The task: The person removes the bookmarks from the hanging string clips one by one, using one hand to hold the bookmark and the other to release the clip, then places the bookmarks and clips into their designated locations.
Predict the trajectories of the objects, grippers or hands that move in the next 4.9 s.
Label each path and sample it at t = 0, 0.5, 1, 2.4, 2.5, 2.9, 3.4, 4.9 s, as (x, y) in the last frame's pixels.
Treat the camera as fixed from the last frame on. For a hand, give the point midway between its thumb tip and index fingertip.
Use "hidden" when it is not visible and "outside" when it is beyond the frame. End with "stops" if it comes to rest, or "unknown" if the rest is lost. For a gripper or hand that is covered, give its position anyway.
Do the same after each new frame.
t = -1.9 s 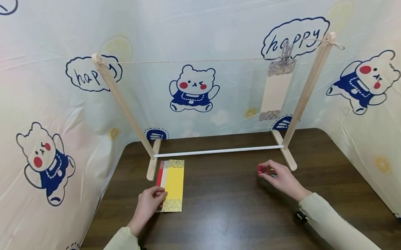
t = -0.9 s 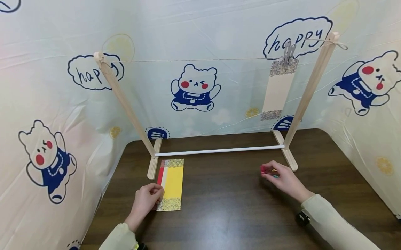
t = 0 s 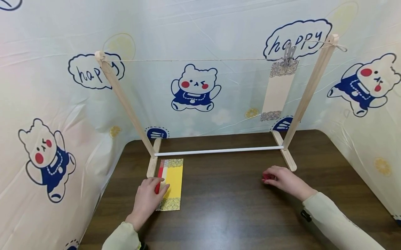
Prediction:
left hand: (160, 185) (161, 185) (161, 186) (183, 173) (185, 171) (198, 164) (210, 155) (242, 124)
right hand: (259, 180) (258, 182) (258, 182) (265, 160) (266, 159) (268, 151) (274, 142) (295, 87)

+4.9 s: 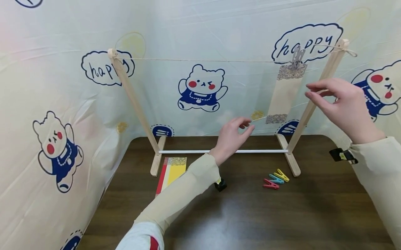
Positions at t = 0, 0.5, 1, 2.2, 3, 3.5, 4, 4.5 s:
cream bookmark with patterned ends: (284, 96) (284, 96) (284, 96) (286, 97) (283, 97) (281, 97) (281, 99) (279, 102)
left hand: (248, 125) (256, 116) (262, 112) (268, 111) (266, 111) (263, 112) (263, 113) (262, 116)
right hand: (303, 90) (311, 66) (305, 57) (295, 48) (293, 54) (296, 51) (298, 47) (302, 52)

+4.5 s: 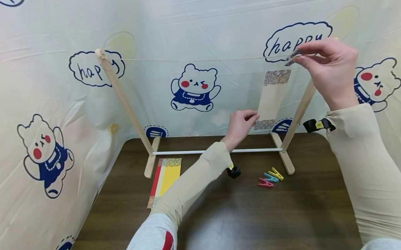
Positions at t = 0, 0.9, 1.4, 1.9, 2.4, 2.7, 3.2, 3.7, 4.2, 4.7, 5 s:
cream bookmark with patterned ends: (271, 101) (266, 110) (261, 111) (257, 117) (254, 121) (251, 123) (247, 129) (245, 135) (243, 139) (239, 141) (235, 144)
gray translucent clothespin: (293, 58) (295, 75) (292, 82) (289, 91) (288, 100) (286, 104) (283, 113) (280, 121) (276, 128) (272, 136) (269, 140)
left hand: (255, 115) (251, 122) (246, 125) (242, 130) (239, 133) (237, 136) (232, 141) (230, 147) (228, 152) (225, 154) (222, 157)
right hand: (293, 51) (295, 68) (291, 76) (288, 86) (286, 96) (284, 101) (280, 112) (276, 120) (272, 128) (269, 137) (265, 141)

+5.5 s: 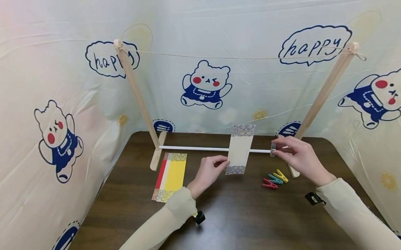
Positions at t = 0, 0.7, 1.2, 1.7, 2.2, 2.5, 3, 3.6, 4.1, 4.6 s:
cream bookmark with patterned ends: (239, 150) (229, 155) (222, 158) (213, 162) (204, 167) (198, 169) (188, 174) (179, 176) stops
gray translucent clothespin: (273, 149) (267, 156) (263, 159) (259, 161) (259, 163) stops
left hand: (224, 162) (215, 167) (208, 171) (200, 176) (190, 180) (184, 181) (174, 183) (165, 182) stops
right hand: (268, 149) (262, 157) (258, 161) (253, 162) (253, 165) stops

